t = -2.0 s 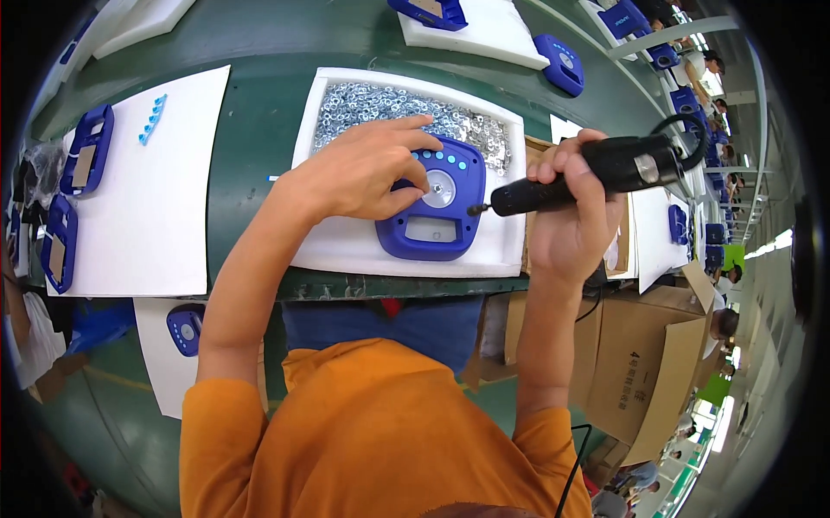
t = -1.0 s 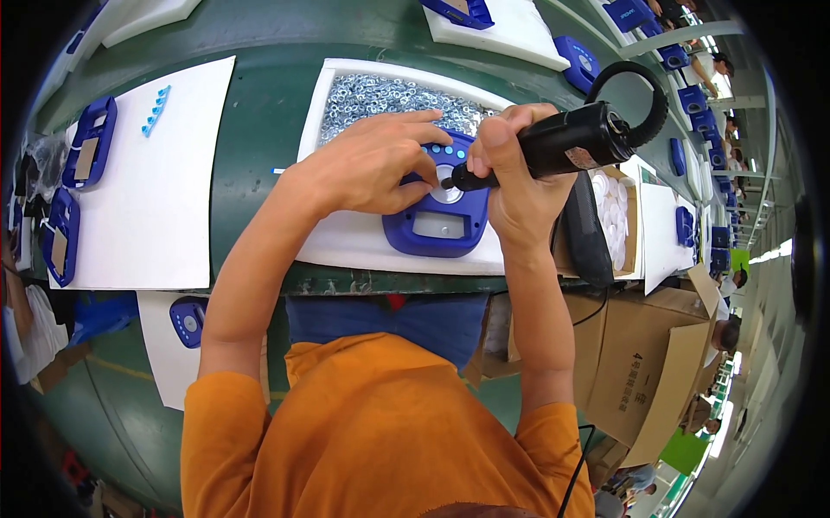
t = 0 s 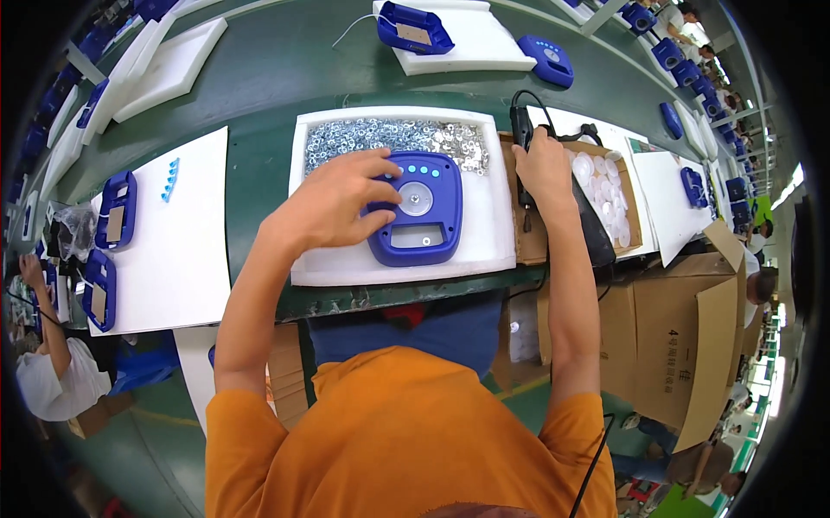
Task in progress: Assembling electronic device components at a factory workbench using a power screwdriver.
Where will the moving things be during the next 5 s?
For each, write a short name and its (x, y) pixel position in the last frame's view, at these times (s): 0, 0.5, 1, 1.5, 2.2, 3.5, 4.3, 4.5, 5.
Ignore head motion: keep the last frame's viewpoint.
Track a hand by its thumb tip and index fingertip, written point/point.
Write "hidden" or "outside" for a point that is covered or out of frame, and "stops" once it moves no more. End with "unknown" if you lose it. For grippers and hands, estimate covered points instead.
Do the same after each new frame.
blue plastic device casing: (414, 207) (410, 194) (378, 8) (382, 32) stops
blue plastic device casing: (415, 30) (415, 30) (415, 30) (428, 29) (417, 161) (406, 206) stops
translucent round plastic disc: hidden hidden hidden hidden hidden hidden (593, 167) (566, 157) (410, 196)
left hand: (384, 220)/(393, 206) (380, 256)/(380, 238) (318, 65)/(317, 40) (401, 43)/(405, 32) (346, 108)/(362, 122) (339, 172)/(339, 168) (334, 161)/(330, 161) (344, 160)/(336, 161) (340, 155)/(336, 157)
right hand: (511, 149)/(532, 141) (476, 170)/(479, 166) (457, 186)/(460, 182) (442, 195)/(444, 191) (473, 167)/(476, 144) (622, 162)/(616, 165) (587, 168)/(591, 162) (573, 153)/(576, 146) (415, 185)/(422, 180)

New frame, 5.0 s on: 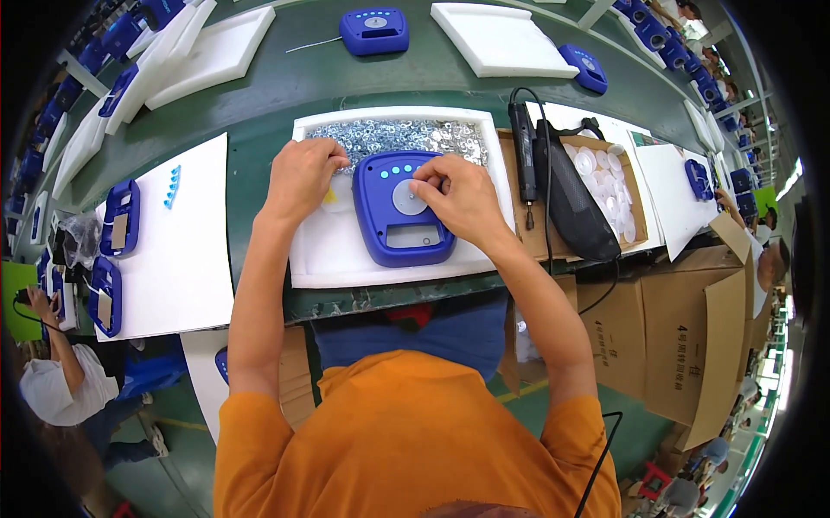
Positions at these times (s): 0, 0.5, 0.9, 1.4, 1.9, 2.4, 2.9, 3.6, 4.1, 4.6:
left hand: (341, 159)/(336, 161) (332, 145)/(328, 147) (341, 119)/(343, 111) (380, 168)/(380, 160) (401, 197)/(403, 190) (396, 211)/(403, 201) (375, 204)/(402, 199) stops
right hand: (415, 186)/(422, 181) (482, 174)/(486, 171) (482, 181)/(487, 178) (428, 189)/(432, 188) (429, 210)/(435, 205) (440, 215)/(445, 210) (431, 228)/(425, 210) (422, 231)/(425, 199) (409, 252)/(424, 212) (411, 252)/(422, 215)

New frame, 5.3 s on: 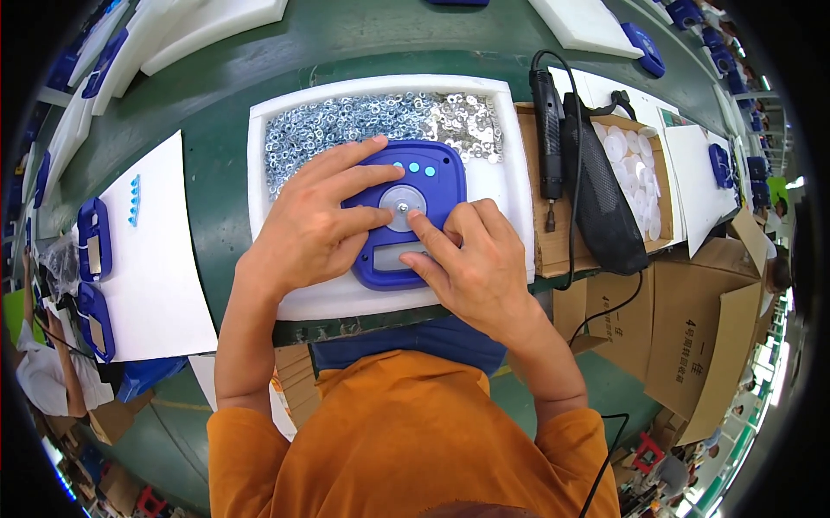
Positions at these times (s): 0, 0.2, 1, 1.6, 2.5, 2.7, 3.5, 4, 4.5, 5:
black electric screwdriver: (547, 135) (547, 135) (568, 121) (585, 167) (449, 153) (444, 153) (607, 106) (537, 117) (546, 146) (546, 146)
blue plastic device casing: (403, 214) (406, 213) (404, 219) (402, 219) (396, 225) (394, 226) (400, 226) (399, 226) (404, 232) (411, 240)
translucent round plastic disc: (402, 207) (405, 207) (403, 211) (399, 211) (396, 216) (394, 217) (395, 219) (394, 219) (401, 229) (418, 239)
left hand: (358, 223)/(386, 215) (358, 223)/(388, 215) (364, 206)/(390, 207) (370, 206)/(396, 206) (373, 208)/(400, 208) (375, 209)/(400, 209) (368, 207)/(393, 207) (365, 206)/(390, 208) (355, 214)/(381, 211) (367, 281)/(376, 262)
right hand: (411, 261)/(418, 221) (414, 258)/(420, 220) (556, 128)/(583, 115) (520, 134)/(544, 96) (352, 146)/(391, 140) (345, 156)/(387, 152) (618, 77)/(594, 56) (528, 128)/(552, 118) (489, 152)/(493, 147) (483, 157)/(488, 152)

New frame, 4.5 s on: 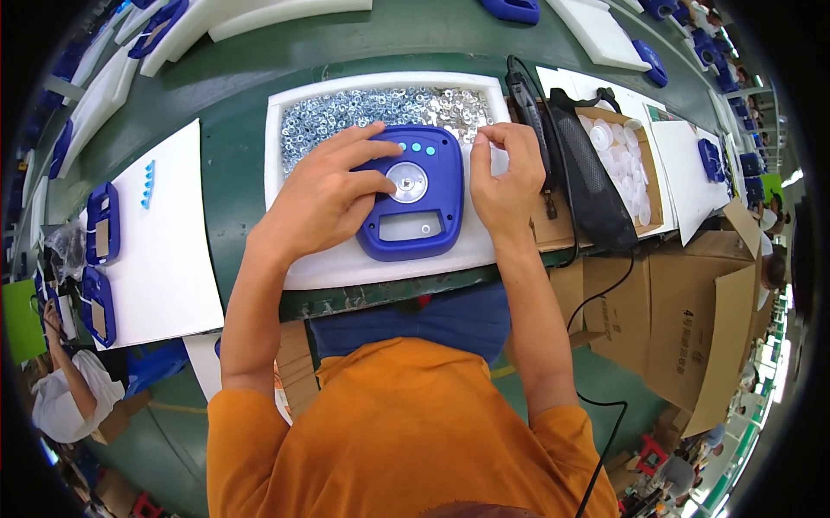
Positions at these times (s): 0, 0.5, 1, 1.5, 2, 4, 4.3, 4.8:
blue plastic device casing: (409, 192) (431, 207) (408, 5) outside stops
blue plastic device casing: (157, 26) (157, 26) (157, 26) (157, 26) (174, 9) (409, 199) (404, 195) (407, 192)
translucent round plastic disc: (407, 183) (436, 196) outside outside stops
left hand: (363, 193)/(386, 190) (372, 258)/(381, 238) (374, 62)/(381, 42) outside (177, 33)/(178, 18) (305, 184)/(315, 195) (308, 163)/(306, 160) (319, 150)/(321, 149)
right hand: (483, 139)/(486, 133) (477, 143)/(482, 138) (474, 145)/(479, 140) (472, 153)/(476, 149) (458, 172)/(459, 168) (459, 182)/(464, 187) (465, 182)/(480, 189) (639, 138)/(630, 140)

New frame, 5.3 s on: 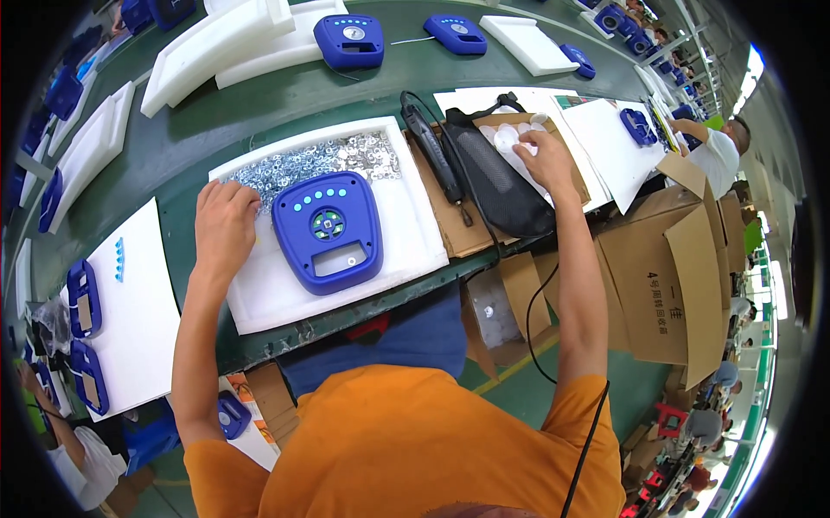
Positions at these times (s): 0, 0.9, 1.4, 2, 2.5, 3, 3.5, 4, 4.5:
translucent round plastic disc: (527, 148) (518, 109) (329, 224) stops
left hand: (251, 201)/(253, 200) (265, 191)/(262, 189) (293, 210)/(292, 204) (293, 209)/(289, 205) (293, 209)/(290, 205) (306, 203)/(303, 196) (315, 213)/(313, 208) (324, 232)/(325, 224) (306, 244)/(314, 233)
right hand: (516, 146)/(523, 140) (524, 110)/(525, 104) (343, 217)/(350, 209) (408, 161)/(410, 158) (401, 179)/(404, 174) (370, 204)/(373, 198) (350, 237)/(342, 227) (368, 232)/(363, 223) (351, 254)/(344, 234)

